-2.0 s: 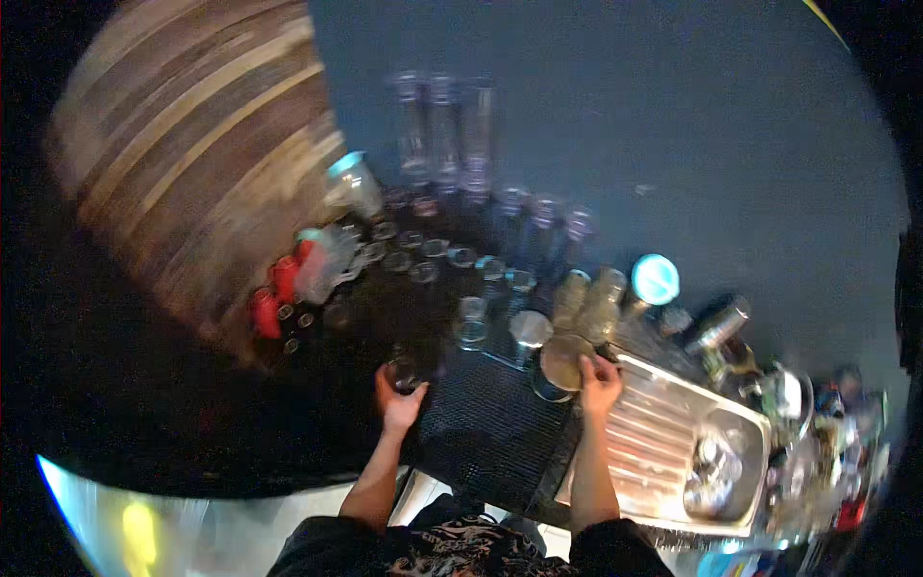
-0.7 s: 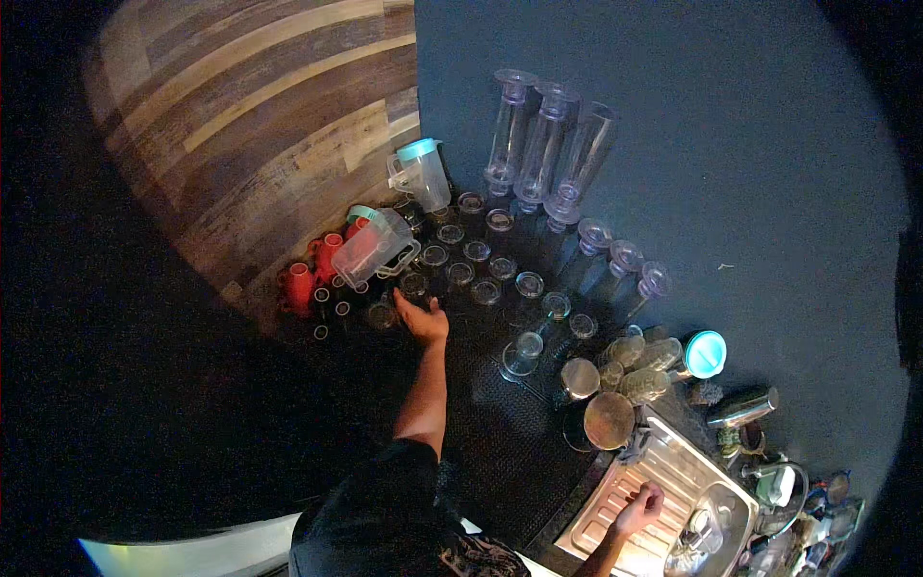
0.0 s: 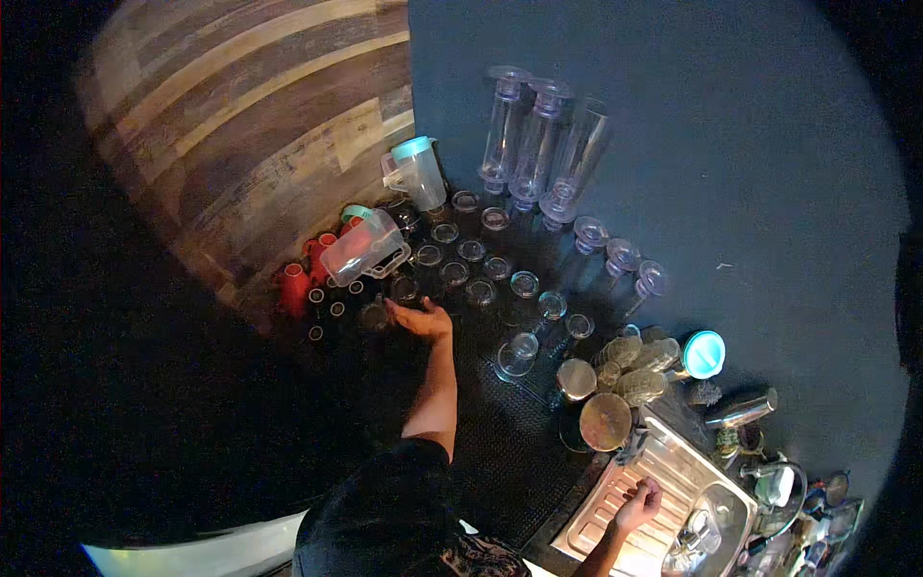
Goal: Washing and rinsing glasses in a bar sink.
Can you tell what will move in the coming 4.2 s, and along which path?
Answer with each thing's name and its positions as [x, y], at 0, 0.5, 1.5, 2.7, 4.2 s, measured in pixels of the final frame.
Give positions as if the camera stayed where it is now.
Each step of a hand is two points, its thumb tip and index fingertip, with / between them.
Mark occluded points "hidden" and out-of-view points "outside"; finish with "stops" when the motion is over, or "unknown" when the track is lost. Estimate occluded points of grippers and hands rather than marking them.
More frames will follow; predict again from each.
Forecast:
clear glass tumbler: hidden hidden hidden outside [686, 561]
left hand: [423, 299]/[386, 299] [404, 349]/[366, 341] [456, 379]/[444, 378] outside [684, 571]/[692, 551]
right hand: [646, 484]/[645, 482] [641, 478]/[641, 475] [667, 523]/[664, 521] outside [719, 560]/[711, 563]

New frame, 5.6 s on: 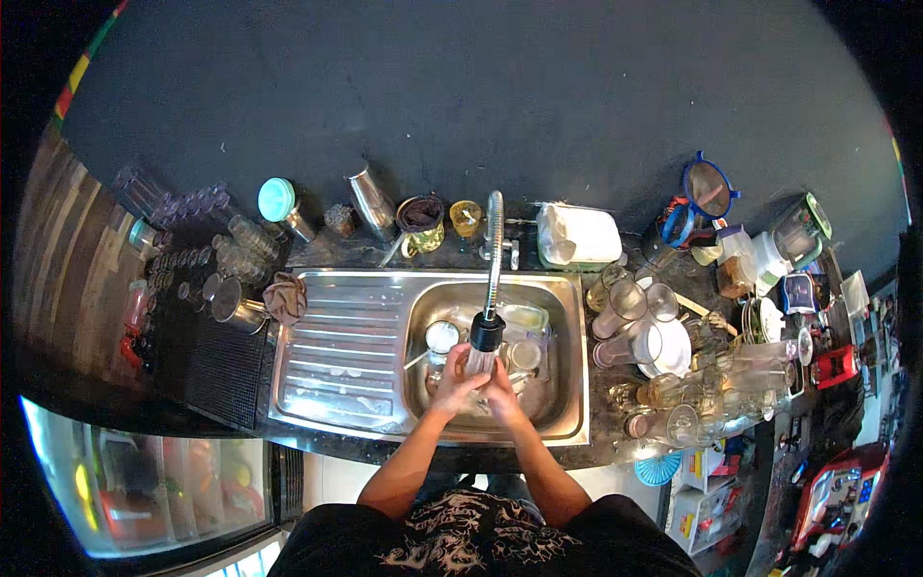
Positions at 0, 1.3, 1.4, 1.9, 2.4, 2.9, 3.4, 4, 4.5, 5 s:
clear glass tumbler: [477, 369] [472, 375] [473, 376] [477, 387] [480, 383] [491, 384] [447, 390] [478, 390] [470, 399] [459, 398]
left hand: [483, 372]/[470, 344] [489, 391]/[478, 357] [487, 388]/[479, 359] [479, 390]/[483, 355] [432, 385]/[443, 359] [486, 365]/[492, 367] [450, 377]/[450, 374] [475, 374]/[494, 372] [453, 388]/[473, 395] [447, 384]/[462, 389]
right hand: [482, 383]/[483, 351] [511, 389]/[508, 384] [512, 389]/[510, 384] [480, 398]/[491, 368] [468, 390]/[484, 366] [514, 386]/[511, 376] [485, 344]/[470, 346] [527, 327]/[529, 329] [522, 202]/[527, 196] [553, 220]/[559, 221]

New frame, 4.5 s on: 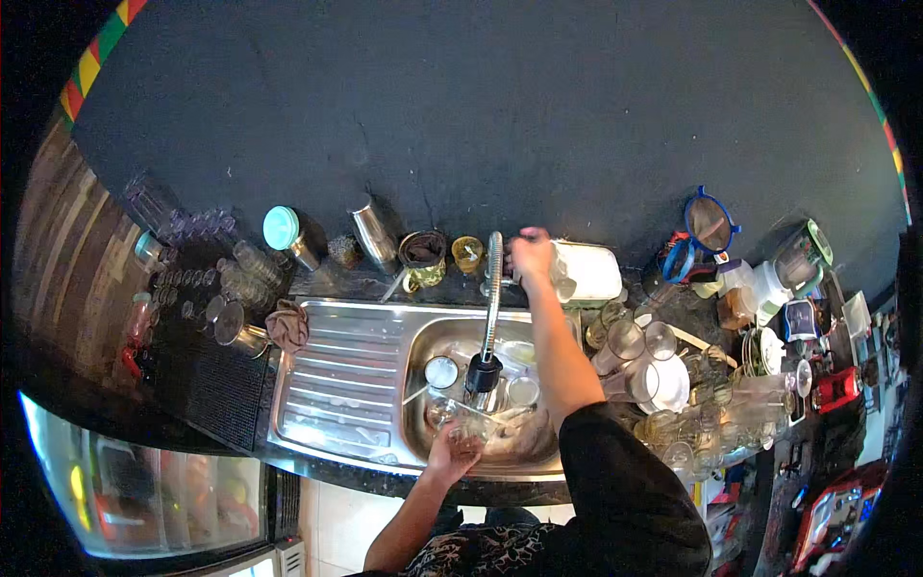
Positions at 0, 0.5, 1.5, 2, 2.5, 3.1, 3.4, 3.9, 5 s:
clear glass tumbler: [467, 433] [457, 432] [479, 420] [482, 420] [480, 401] [486, 410] [482, 414] [490, 415] [516, 403]
gray dishwashing scrub pad: [561, 277] [558, 265] [492, 412] [501, 434] [493, 406] [498, 418] [493, 421] [494, 423] [480, 428]
left hand: [451, 422]/[470, 429] [444, 418]/[460, 423] [471, 396]/[489, 409] [472, 387]/[478, 389] [469, 383]/[475, 378] [480, 386]/[480, 384] [475, 388]/[480, 387] [486, 396]/[493, 396] [485, 402]/[492, 403]
right hand: [523, 239]/[529, 233] [554, 256]/[560, 257] [508, 399]/[504, 398] [493, 420]/[488, 415] [502, 418]/[507, 404] [494, 418]/[492, 405] [485, 419]/[486, 407] [480, 418]/[482, 412] [518, 407]/[518, 393]

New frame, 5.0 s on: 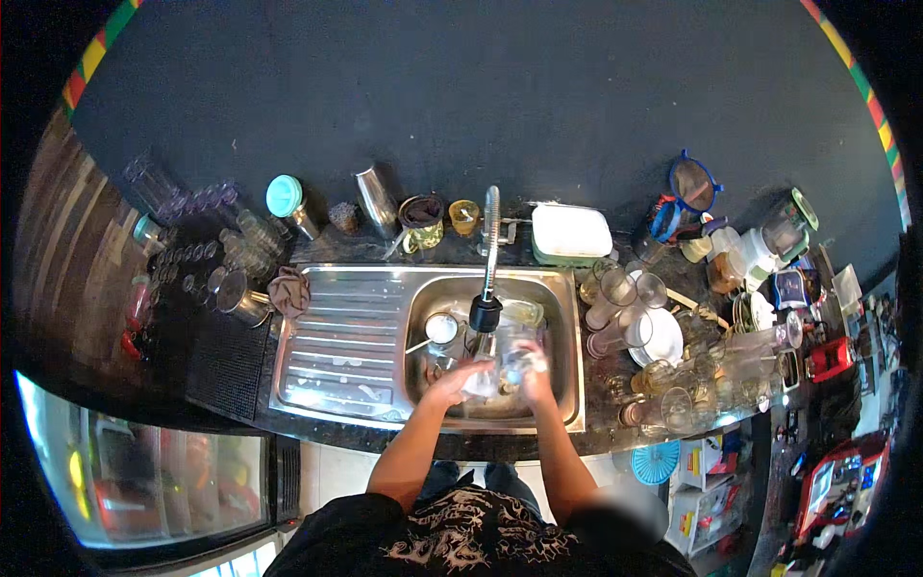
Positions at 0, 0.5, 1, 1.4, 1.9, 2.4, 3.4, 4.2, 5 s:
clear glass tumbler: [515, 356] [510, 345] [513, 340] [510, 349] [501, 353] [517, 345] [479, 374] [481, 359] [480, 363]
gray dishwashing scrub pad: [480, 382] [483, 377] [490, 374] [490, 361] [487, 366] [492, 363] [481, 357] [496, 354] [505, 359]
left hand: [485, 357]/[492, 359] [467, 352]/[478, 356] [480, 348]/[500, 349] [475, 342]/[499, 346] [476, 346]/[494, 340] [482, 348]/[500, 347] [481, 376]/[490, 366] [464, 348]/[481, 343] [468, 350]/[486, 344]
right hand: [517, 360]/[516, 347] [493, 356]/[513, 345] [496, 354]/[519, 343] [499, 363]/[505, 345] [508, 342]/[508, 340] [523, 344]/[533, 332] [485, 361]/[481, 349] [482, 353]/[502, 333] [504, 353]/[496, 348]

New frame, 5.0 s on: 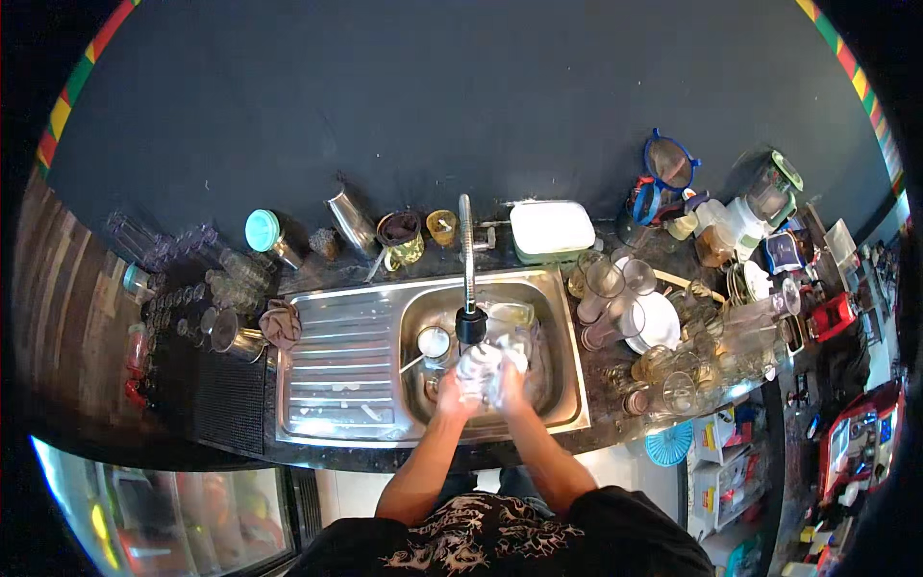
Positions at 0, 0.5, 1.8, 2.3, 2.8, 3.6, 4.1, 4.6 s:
clear glass tumbler: [476, 372] [472, 376] [483, 362] [480, 374] [463, 371] [444, 370] [505, 377] [445, 354]
gray dishwashing scrub pad: [499, 365] [492, 376] [512, 347] [528, 258] [543, 225] stops
left hand: [462, 361]/[479, 352] [458, 366]/[464, 364] [474, 353]/[484, 353] [464, 364]/[474, 360] [453, 355]/[461, 352] [438, 359]/[449, 352] [487, 347]/[480, 347] [438, 338]/[441, 330]
right hand: [499, 358]/[490, 354] [478, 369]/[474, 363] [489, 361]/[493, 345] [531, 266]/[532, 256] [489, 245]/[492, 235] [453, 350]/[457, 348] [491, 356]/[483, 354] [457, 331]/[456, 332]

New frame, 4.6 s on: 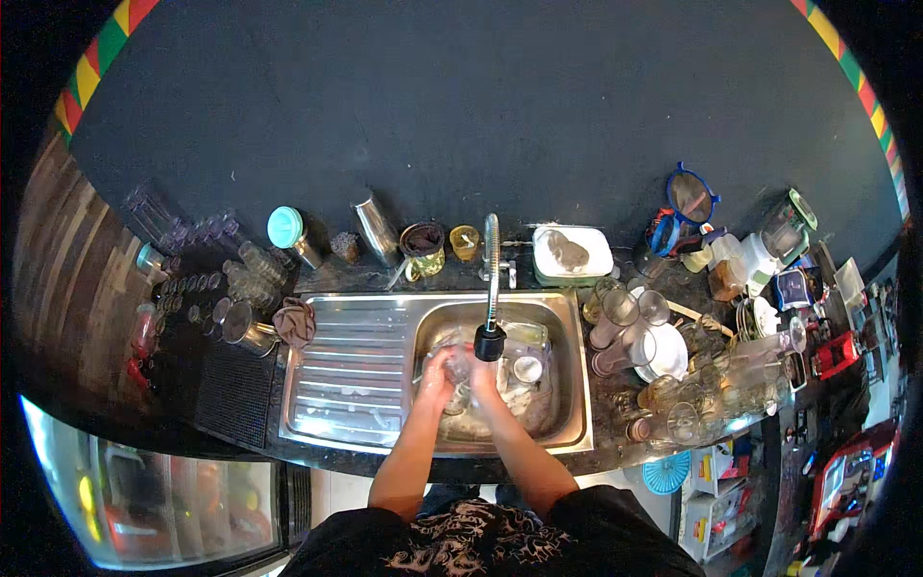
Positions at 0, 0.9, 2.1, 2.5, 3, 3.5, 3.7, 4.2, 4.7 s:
clear glass tumbler: [457, 368] [490, 370] [466, 385] [476, 391] [481, 383] [488, 382] [481, 381] [486, 397] [476, 380]
left hand: [453, 351]/[456, 344] [502, 385]/[492, 358] [455, 367]/[475, 371] [465, 375]/[478, 374] [477, 375]/[488, 367] [480, 369]/[499, 367] [464, 361]/[486, 363] [475, 376]/[495, 380] [461, 366]/[464, 361]
right hand: [471, 346]/[470, 347] [505, 397]/[505, 376] [513, 375]/[498, 382] [507, 352]/[500, 367] [524, 369]/[516, 379] [518, 372]/[508, 379] [518, 376]/[506, 380] [517, 378]/[506, 387] [498, 366]/[483, 362]

